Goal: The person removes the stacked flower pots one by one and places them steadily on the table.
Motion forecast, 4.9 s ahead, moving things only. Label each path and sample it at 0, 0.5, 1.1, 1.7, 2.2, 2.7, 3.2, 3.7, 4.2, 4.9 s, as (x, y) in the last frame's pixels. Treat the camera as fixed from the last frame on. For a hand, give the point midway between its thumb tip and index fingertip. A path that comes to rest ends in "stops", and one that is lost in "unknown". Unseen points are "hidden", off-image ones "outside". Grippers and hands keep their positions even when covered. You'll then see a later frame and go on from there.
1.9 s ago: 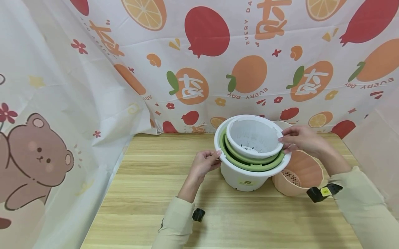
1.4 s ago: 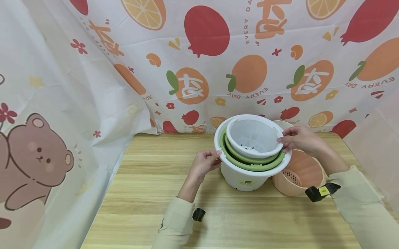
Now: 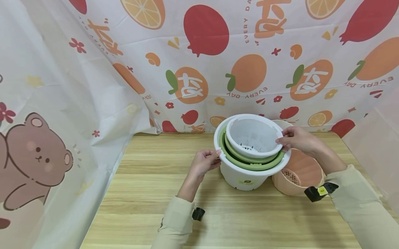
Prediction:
small white plastic flower pot: (254, 137) (253, 137) (253, 137) (253, 137) (253, 137) (253, 137) (254, 135) (254, 135) (256, 134) (259, 129)
right hand: (268, 140) (269, 139) (268, 139) (269, 137) (269, 136) (269, 135) (270, 135) (271, 136) (273, 132) (278, 125)

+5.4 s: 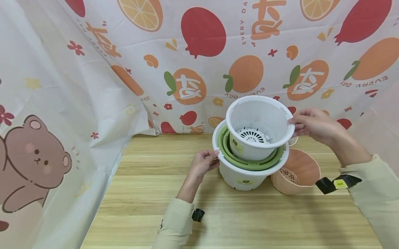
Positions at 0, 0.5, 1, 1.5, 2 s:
small white plastic flower pot: (259, 127) (263, 124) (268, 121) (274, 118) (284, 116)
right hand: (278, 123) (282, 119) (289, 115) (296, 112) (307, 110)

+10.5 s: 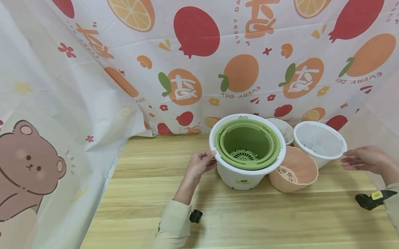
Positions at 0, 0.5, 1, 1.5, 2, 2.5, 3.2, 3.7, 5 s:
left hand: (205, 154) (205, 154) (205, 154) (205, 155) (205, 154) (205, 154) (205, 154) (205, 154) (198, 140)
right hand: (332, 157) (327, 152) (316, 145) (296, 143) (283, 145) (274, 148) stops

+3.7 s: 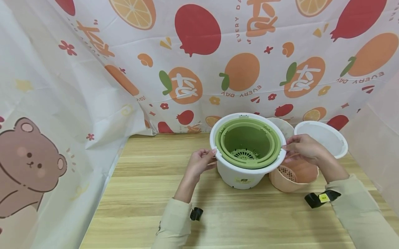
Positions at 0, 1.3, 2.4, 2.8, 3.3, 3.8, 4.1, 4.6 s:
left hand: (205, 152) (198, 139) (209, 134) (211, 135) (213, 135) (214, 134) (215, 135) (216, 139)

